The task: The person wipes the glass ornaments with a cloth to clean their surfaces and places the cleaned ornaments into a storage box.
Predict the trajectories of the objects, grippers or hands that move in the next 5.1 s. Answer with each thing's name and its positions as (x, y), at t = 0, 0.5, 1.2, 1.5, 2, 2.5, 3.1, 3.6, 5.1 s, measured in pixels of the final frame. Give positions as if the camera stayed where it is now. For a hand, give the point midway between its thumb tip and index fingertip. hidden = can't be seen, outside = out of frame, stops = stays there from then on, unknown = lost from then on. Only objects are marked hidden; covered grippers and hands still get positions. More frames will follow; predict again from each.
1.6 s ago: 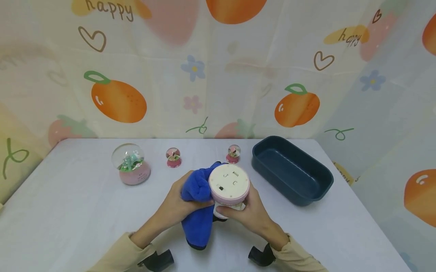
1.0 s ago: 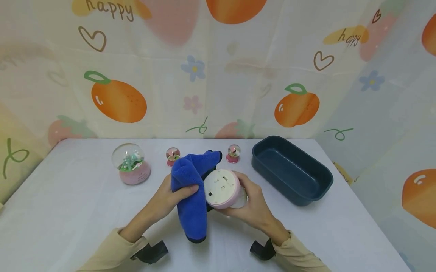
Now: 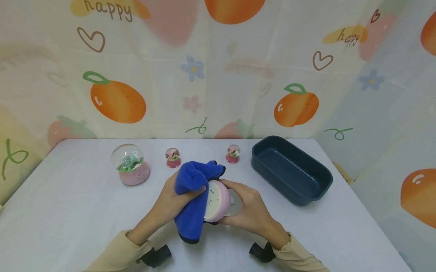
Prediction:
blue cleaning cloth: (194, 196) (200, 205) (197, 202) (203, 204) (200, 205) (191, 196) (191, 190) (197, 190) (197, 198)
large snow globe with pale pink base: (222, 202) (223, 204) (223, 202) (223, 202) (221, 201) (219, 193) (226, 186) (226, 189) (224, 196)
left hand: (198, 178) (209, 188) (204, 186) (211, 194) (209, 190) (198, 181) (196, 177) (197, 180) (201, 183)
right hand: (213, 199) (214, 202) (214, 200) (214, 200) (212, 199) (216, 187) (223, 184) (221, 185) (217, 192)

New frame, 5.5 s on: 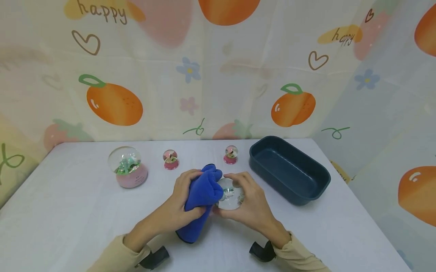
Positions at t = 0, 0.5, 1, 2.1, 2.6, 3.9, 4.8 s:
large snow globe with pale pink base: (223, 196) (224, 198) (224, 198) (225, 197) (227, 189) (225, 200) (225, 187)
right hand: (216, 193) (214, 195) (215, 195) (217, 195) (222, 185) (219, 199) (225, 182)

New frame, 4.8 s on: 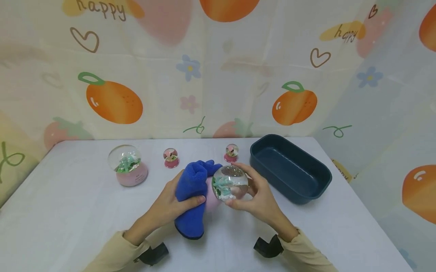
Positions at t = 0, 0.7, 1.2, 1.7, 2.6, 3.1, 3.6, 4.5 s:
blue cleaning cloth: (193, 196) (189, 189) (197, 194) (188, 188) (193, 201) (192, 203) (197, 204) (201, 207)
large snow globe with pale pink base: (225, 186) (224, 192) (223, 194) (221, 197) (220, 208) (220, 208) (225, 203) (227, 200)
left hand: (199, 183) (193, 178) (202, 188) (190, 177) (200, 191) (202, 195) (205, 196) (207, 196)
right hand: (225, 181) (219, 191) (217, 193) (218, 198) (218, 211) (217, 208) (222, 200) (219, 196)

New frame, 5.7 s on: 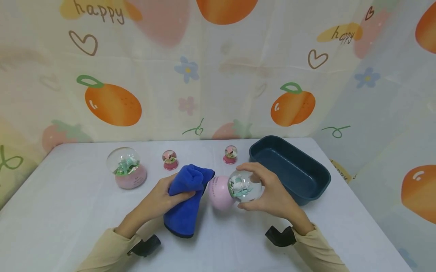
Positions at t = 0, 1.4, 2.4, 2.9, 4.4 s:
blue cleaning cloth: (187, 198) (192, 211) stops
large snow globe with pale pink base: (236, 189) (270, 151) (265, 155) (268, 157) (268, 157)
left hand: (190, 185) (197, 201) stops
right hand: (233, 186) (268, 145) (247, 144) (226, 148) (222, 157)

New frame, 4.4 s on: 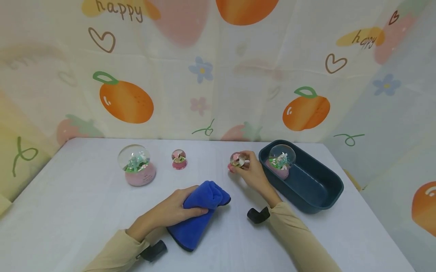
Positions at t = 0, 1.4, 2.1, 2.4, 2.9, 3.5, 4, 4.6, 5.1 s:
blue cleaning cloth: (199, 212) (196, 197) (196, 202) (194, 200) (191, 199) (193, 199) (192, 202) (198, 198) (192, 200)
small snow globe with bright pink base: (237, 162) (220, 196) (217, 198) (218, 194) (217, 192) (217, 193) (216, 195) (217, 193) (214, 199)
left hand: (204, 200) (197, 183) (202, 189) (197, 188) (196, 184) (198, 186) (200, 187) (200, 185) (196, 183)
right hand: (231, 160) (212, 193) (210, 198) (211, 194) (210, 192) (211, 192) (210, 197) (212, 195) (210, 199)

